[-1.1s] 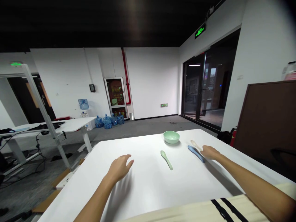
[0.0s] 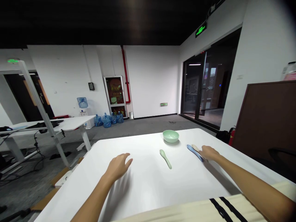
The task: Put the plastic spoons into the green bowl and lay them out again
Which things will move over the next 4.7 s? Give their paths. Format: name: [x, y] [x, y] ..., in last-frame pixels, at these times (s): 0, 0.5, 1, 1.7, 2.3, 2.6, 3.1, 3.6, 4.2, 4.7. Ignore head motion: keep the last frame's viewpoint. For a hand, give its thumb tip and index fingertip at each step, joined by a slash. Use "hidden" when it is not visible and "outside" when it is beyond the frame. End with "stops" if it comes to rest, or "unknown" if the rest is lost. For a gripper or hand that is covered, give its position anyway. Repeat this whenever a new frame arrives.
beige plastic spoon: [197, 150] [202, 153] [202, 153] [202, 153] [202, 153] [202, 153] [202, 153] [202, 153] [199, 150] [180, 134]
blue plastic spoon: [195, 153] [193, 151] [182, 154] [183, 155] hidden hidden hidden [184, 156] stops
right hand: [200, 152]/[203, 154] [196, 155]/[194, 151] [185, 157]/[189, 158] [183, 153]/[189, 157] [171, 152]/[172, 143] [172, 156]/[173, 147] [172, 156]/[173, 147] [187, 145]/[189, 144] [203, 155]/[203, 154] [184, 137]/[186, 139]

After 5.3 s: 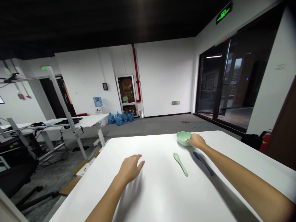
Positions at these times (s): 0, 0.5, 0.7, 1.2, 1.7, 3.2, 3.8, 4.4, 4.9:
beige plastic spoon: [188, 140] [188, 141] [191, 143] [191, 143] [191, 143] [187, 140] [187, 152] [190, 164] [190, 164]
right hand: [189, 140]/[191, 140] [190, 137]/[192, 140] [196, 140]/[197, 138] [201, 154]/[201, 148] [202, 155]/[202, 149] [189, 140]/[191, 140] [189, 154]/[194, 159] [194, 169]/[195, 172] [191, 168]/[193, 169]

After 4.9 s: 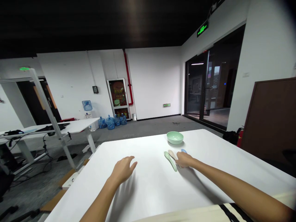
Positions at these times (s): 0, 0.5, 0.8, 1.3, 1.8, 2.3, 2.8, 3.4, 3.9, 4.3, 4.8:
green plastic spoon: [170, 160] [169, 158] [169, 154] [187, 145] [199, 152] [199, 153] [205, 158] stops
right hand: [178, 163]/[180, 164] [172, 163]/[172, 157] [172, 157]/[175, 160] [192, 150]/[195, 153] [204, 155]/[205, 156] [205, 158]/[206, 158] [188, 145]/[192, 144] [178, 156]/[179, 146] [180, 157]/[181, 147] [180, 156]/[181, 147] [176, 155]/[181, 157]

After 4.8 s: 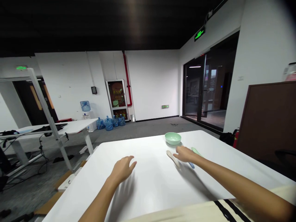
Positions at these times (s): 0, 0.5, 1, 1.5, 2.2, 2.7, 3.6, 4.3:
beige plastic spoon: [173, 158] [170, 151] [174, 138] [173, 140] [175, 141] [175, 141] [175, 141] [174, 139]
right hand: [175, 154]/[179, 157] [174, 156]/[177, 158] [175, 138]/[178, 139] [175, 139]/[178, 139] [177, 143]/[178, 139] [181, 153]/[180, 144] [180, 149]/[180, 145] [174, 139]/[177, 139]

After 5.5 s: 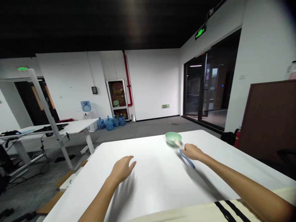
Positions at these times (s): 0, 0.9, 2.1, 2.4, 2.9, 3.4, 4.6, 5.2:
beige plastic spoon: [179, 144] [180, 155] [181, 158] stops
blue plastic spoon: [187, 159] [187, 159] [186, 154] [182, 150] [165, 157] [165, 160] stops
right hand: [183, 151]/[186, 154] [185, 162]/[186, 162] [190, 159]/[190, 159] [183, 154]/[186, 156] [168, 160]/[169, 162] [167, 164]/[170, 165] [181, 154]/[182, 144] [182, 155]/[183, 145]

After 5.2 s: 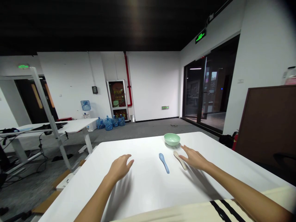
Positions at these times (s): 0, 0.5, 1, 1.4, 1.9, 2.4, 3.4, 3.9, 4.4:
beige plastic spoon: [179, 159] [179, 159] [178, 157] [175, 152] [173, 138] [172, 140] [174, 142] stops
right hand: [180, 155]/[181, 146] [180, 152]/[182, 149] [180, 162]/[183, 160] [180, 156]/[183, 158] [176, 139]/[178, 140] [172, 139]/[175, 140] [178, 143]/[179, 140] [180, 152]/[180, 147] [180, 151]/[181, 149]

